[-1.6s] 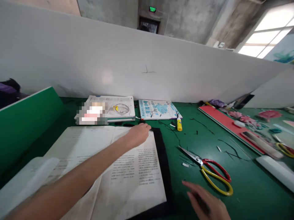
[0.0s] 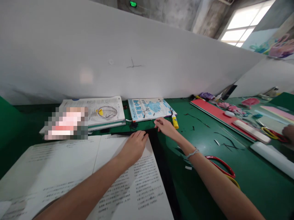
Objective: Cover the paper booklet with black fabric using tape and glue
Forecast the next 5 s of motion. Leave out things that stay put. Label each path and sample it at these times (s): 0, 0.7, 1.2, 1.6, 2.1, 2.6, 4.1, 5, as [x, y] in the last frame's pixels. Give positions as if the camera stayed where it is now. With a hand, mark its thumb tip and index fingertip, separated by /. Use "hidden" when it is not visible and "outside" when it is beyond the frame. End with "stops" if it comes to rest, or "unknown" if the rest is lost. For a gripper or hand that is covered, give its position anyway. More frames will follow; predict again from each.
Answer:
red and yellow handled scissors: [218, 166] [204, 163] [205, 164] [202, 160] [171, 144] [172, 150] [174, 152] [166, 150]
left hand: [141, 142]/[148, 135] [147, 140]/[148, 134] [148, 135]/[149, 132] [146, 132]/[149, 130] [145, 131]/[147, 130] [145, 130]/[147, 130] stops
right hand: [156, 121]/[155, 123] [211, 166]/[206, 157] [207, 165]/[210, 162] [206, 165]/[206, 158] [168, 147]/[173, 142] [168, 151]/[176, 150] [170, 154]/[178, 152] [165, 152]/[172, 149]

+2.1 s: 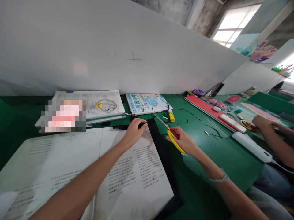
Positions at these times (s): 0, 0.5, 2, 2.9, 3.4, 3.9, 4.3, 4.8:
red and yellow handled scissors: [172, 133] [173, 137] [174, 139] [168, 138] stops
right hand: [166, 137]/[171, 133] [167, 140]/[173, 139] [169, 143]/[175, 141] [164, 141]/[170, 139] [164, 141]/[170, 141] stops

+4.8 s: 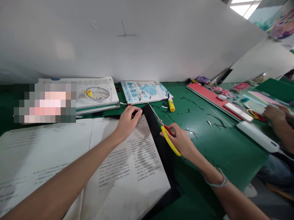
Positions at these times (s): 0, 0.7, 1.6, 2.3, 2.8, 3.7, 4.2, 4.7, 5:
red and yellow handled scissors: [166, 130] [166, 130] [176, 125] [190, 127] stops
thin roll of double-sided tape: hidden hidden hidden hidden [36, 215] [36, 215] [38, 216] [120, 110] [130, 121]
left hand: [141, 111]/[142, 113] [141, 111]/[142, 113] [142, 122]/[141, 116] [136, 129]/[138, 123] [137, 130]/[136, 123] [135, 128]/[135, 120] [138, 133]/[142, 123] [118, 109]/[124, 110] [119, 108]/[124, 114]
right hand: [163, 133]/[168, 133] [163, 132]/[168, 133] [176, 128]/[182, 126] [175, 134]/[170, 128] [155, 165]/[146, 150] [165, 140]/[160, 128] [94, 159]/[87, 150] [129, 104]/[131, 108] [133, 105]/[138, 111]

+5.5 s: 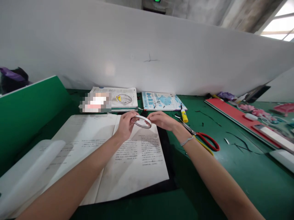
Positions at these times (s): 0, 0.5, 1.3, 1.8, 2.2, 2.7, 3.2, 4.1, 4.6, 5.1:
thin roll of double-sided tape: [142, 122] [143, 123] [145, 123] [140, 116] [140, 116] [138, 116] [136, 116] [138, 116] stops
left hand: [137, 114]/[137, 119] [138, 115]/[139, 119] [147, 118]/[145, 125] [146, 118]/[146, 117] [147, 120]/[147, 122] [142, 120]/[144, 124] [141, 120]/[141, 121] [144, 124]/[142, 126] [143, 123]/[141, 127] [144, 123]/[142, 129]
right hand: [149, 119]/[147, 121] [149, 123]/[147, 127] [151, 121]/[151, 125] [149, 113]/[149, 114] [150, 115]/[150, 116] [150, 116]/[150, 117] [146, 119]/[143, 111] [148, 122]/[148, 124] stops

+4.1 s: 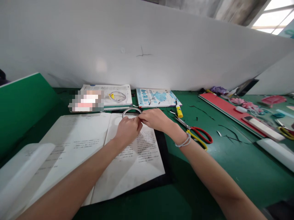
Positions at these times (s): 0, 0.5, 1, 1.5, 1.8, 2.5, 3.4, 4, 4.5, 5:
thin roll of double-sided tape: [132, 114] [132, 115] [133, 115] [134, 120] [134, 119] [136, 117] [171, 115] hidden hidden hidden
small strip of white tape: hidden hidden hidden hidden hidden [149, 104] [170, 98] [144, 114] stops
left hand: [138, 122]/[137, 124] [138, 121]/[136, 125] [139, 120]/[137, 127] [138, 118]/[136, 125] [137, 118]/[135, 123] [137, 113]/[139, 119] [144, 116]/[146, 115] [141, 114]/[141, 119] [141, 116]/[140, 119] [140, 116]/[141, 119]
right hand: [142, 119]/[143, 121] [142, 119]/[143, 122] [142, 119]/[143, 122] [143, 118]/[144, 122] [142, 118]/[147, 122] [147, 104]/[150, 107] [172, 107]/[167, 98] [153, 121]/[142, 117] [152, 117]/[141, 116] [147, 111]/[148, 116]

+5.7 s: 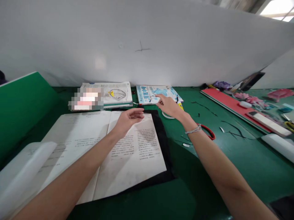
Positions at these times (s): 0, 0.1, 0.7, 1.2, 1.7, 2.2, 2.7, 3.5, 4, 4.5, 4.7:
small strip of white tape: [153, 97] [153, 97] [156, 99] [164, 100] [157, 109] [156, 110] stops
left hand: [144, 119]/[143, 110] [145, 119]/[144, 109] [146, 117]/[143, 108] [154, 117]/[155, 115] [154, 117]/[155, 113] [154, 118]/[155, 113] [156, 119]/[157, 113] stops
right hand: [158, 103]/[154, 96] [158, 104]/[154, 97] [157, 106]/[155, 99] [164, 99]/[162, 100] [159, 106]/[159, 109] [158, 108]/[157, 111] [159, 107]/[156, 110] [160, 108]/[158, 111] [157, 107]/[157, 108] [156, 108]/[156, 108] [155, 108]/[156, 108]

